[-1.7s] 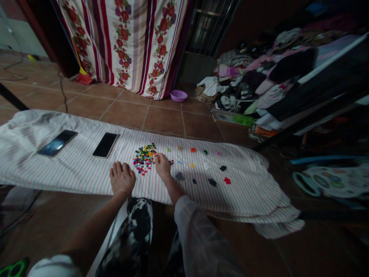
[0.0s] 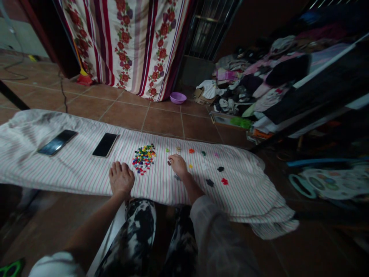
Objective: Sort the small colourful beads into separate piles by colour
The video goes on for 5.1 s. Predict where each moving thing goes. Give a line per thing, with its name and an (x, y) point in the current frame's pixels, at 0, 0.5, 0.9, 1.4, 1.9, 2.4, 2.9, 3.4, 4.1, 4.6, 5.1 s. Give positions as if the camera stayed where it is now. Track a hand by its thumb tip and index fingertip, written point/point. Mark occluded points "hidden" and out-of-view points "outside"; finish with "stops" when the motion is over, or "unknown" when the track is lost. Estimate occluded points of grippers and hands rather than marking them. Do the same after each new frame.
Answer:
brown bead: hidden hidden hidden hidden hidden hidden (154, 146) (164, 146) (172, 164) (170, 162) (168, 161)
right hand: (172, 160)/(167, 160) (172, 164)/(167, 162) (171, 165)/(167, 164) (170, 165)/(167, 163) (173, 160)/(170, 157) (162, 152)/(159, 151) (156, 149)/(153, 149) (166, 147)/(162, 145) (175, 165)/(174, 163) (170, 165)/(169, 164) (166, 163)/(167, 161)

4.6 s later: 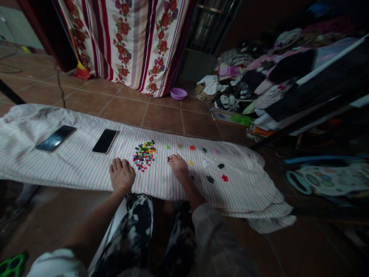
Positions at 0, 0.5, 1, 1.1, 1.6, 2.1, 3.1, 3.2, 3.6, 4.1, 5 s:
right hand: (170, 162)/(169, 161) (167, 160)/(168, 157) (165, 160)/(164, 160) (165, 160)/(164, 160) (166, 159)/(166, 160) (168, 159)/(166, 159) (179, 161)/(177, 161) (180, 162)/(178, 161) (182, 163)/(177, 158) (195, 164)/(192, 160) (193, 164)/(191, 161)

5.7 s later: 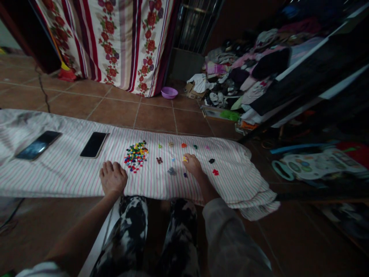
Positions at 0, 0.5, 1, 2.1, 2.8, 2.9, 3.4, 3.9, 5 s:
yellow bead: hidden hidden hidden (159, 151) (186, 159) stops
right hand: (186, 162)/(184, 157) (185, 162)/(184, 159) (169, 155)/(166, 154) (160, 153)/(158, 151) (189, 160)/(185, 158) (189, 160)/(185, 159) (189, 162)/(185, 158) (190, 160)/(186, 157) (148, 151)/(145, 150)

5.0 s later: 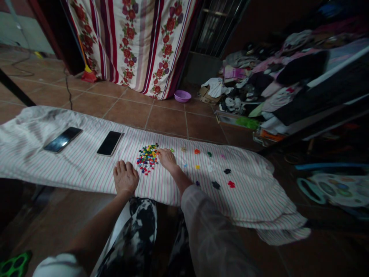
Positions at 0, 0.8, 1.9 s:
orange bead: (157, 152) (159, 151) (184, 152)
right hand: (160, 154)/(157, 153) (160, 153)/(157, 151) (185, 151)/(186, 151)

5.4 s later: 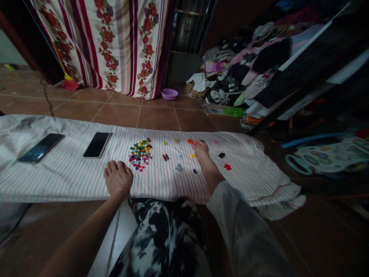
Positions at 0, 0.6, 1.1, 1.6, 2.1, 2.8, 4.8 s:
orange bead: hidden hidden hidden (149, 146) (150, 144) (156, 145) (197, 141)
right hand: (192, 143)/(193, 141) (175, 143)/(172, 141) (152, 148)/(148, 148) (151, 147)/(148, 147) (153, 145)/(150, 144) (157, 147)/(155, 147) (195, 143)/(195, 142)

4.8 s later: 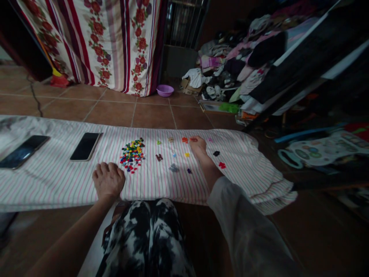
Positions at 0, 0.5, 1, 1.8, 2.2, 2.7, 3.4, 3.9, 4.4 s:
orange bead: (191, 139) (188, 141) (186, 140) stops
right hand: (189, 141)/(189, 140) (189, 143)/(187, 141) (186, 142)/(188, 141) (166, 137)/(163, 135) (146, 139)/(139, 135) (142, 143)/(135, 141) (144, 149)/(135, 146) (135, 145)/(131, 144) (134, 144)/(134, 145)

